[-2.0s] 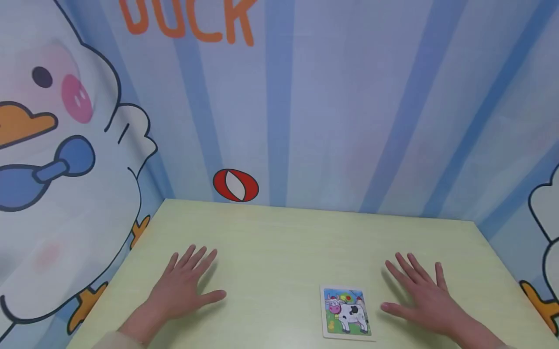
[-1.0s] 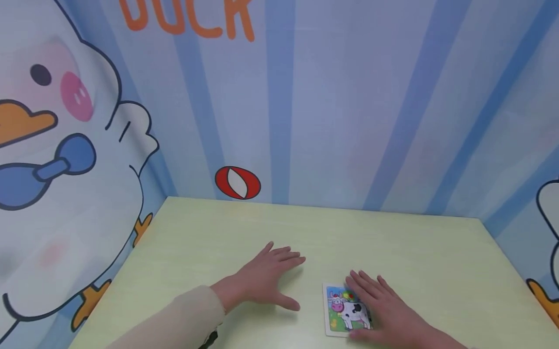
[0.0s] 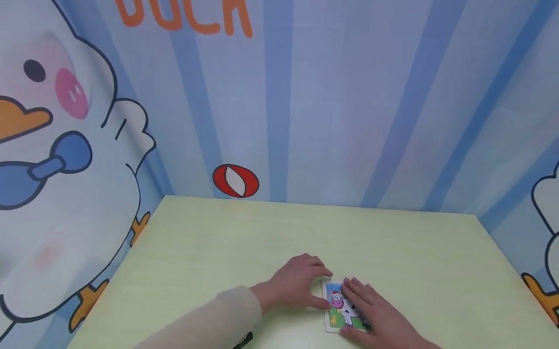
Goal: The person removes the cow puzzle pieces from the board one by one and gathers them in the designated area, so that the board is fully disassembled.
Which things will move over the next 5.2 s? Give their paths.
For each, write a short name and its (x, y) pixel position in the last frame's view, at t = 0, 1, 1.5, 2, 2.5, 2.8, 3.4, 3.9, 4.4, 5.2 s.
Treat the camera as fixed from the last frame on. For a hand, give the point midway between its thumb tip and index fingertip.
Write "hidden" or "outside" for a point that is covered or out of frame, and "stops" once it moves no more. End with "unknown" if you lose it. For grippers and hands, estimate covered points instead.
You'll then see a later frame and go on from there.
right hand: (333, 296) (335, 311) stops

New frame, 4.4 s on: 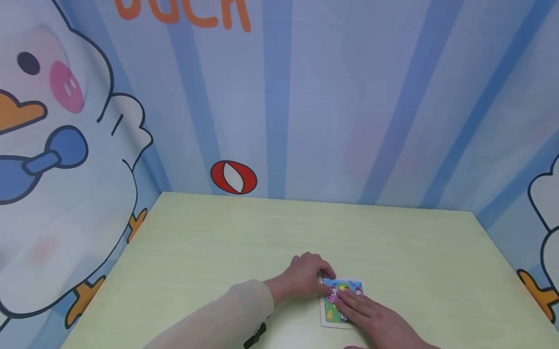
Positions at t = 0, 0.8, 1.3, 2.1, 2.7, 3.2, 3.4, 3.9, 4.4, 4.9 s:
blue corner puzzle piece with cow's head: (330, 284) (331, 284) (330, 280) (309, 269) (286, 264) (267, 262) (261, 262) (247, 261) stops
left hand: (328, 278) (330, 275) (324, 270) (308, 260) (287, 254) (270, 252) (263, 252) (252, 251) stops

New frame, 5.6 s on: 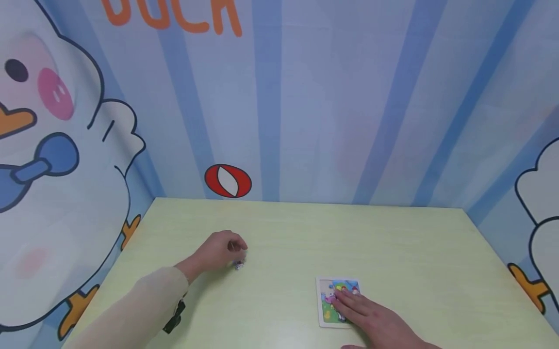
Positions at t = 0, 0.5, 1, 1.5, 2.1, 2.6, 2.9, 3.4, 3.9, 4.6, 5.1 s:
left hand: (248, 247) (277, 248) (299, 252) (311, 258) (321, 268) (324, 276) (324, 277) stops

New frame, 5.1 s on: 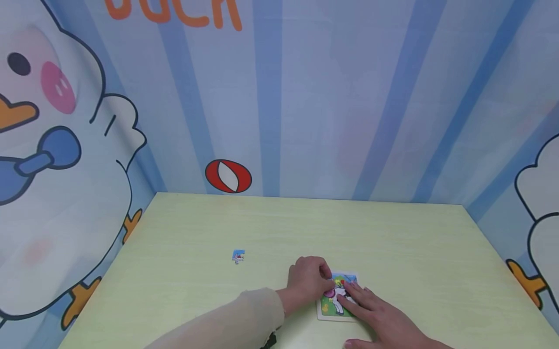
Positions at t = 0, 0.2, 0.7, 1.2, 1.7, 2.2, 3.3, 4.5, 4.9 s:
blue, green and yellow puzzle piece: (338, 280) (338, 280) (338, 281) (339, 279) (336, 273) (314, 256) (270, 254) (258, 257) (259, 257)
left hand: (327, 272) (327, 271) (329, 271) (329, 270) (326, 263) (307, 247) (265, 244) (255, 246) (258, 250)

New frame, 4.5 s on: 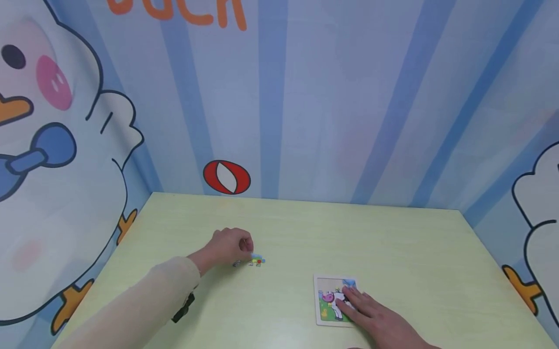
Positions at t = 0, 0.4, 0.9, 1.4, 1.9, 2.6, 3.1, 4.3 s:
left hand: (253, 249) (256, 253) (256, 254) (261, 245) (283, 246) (318, 264) (331, 271) (338, 277)

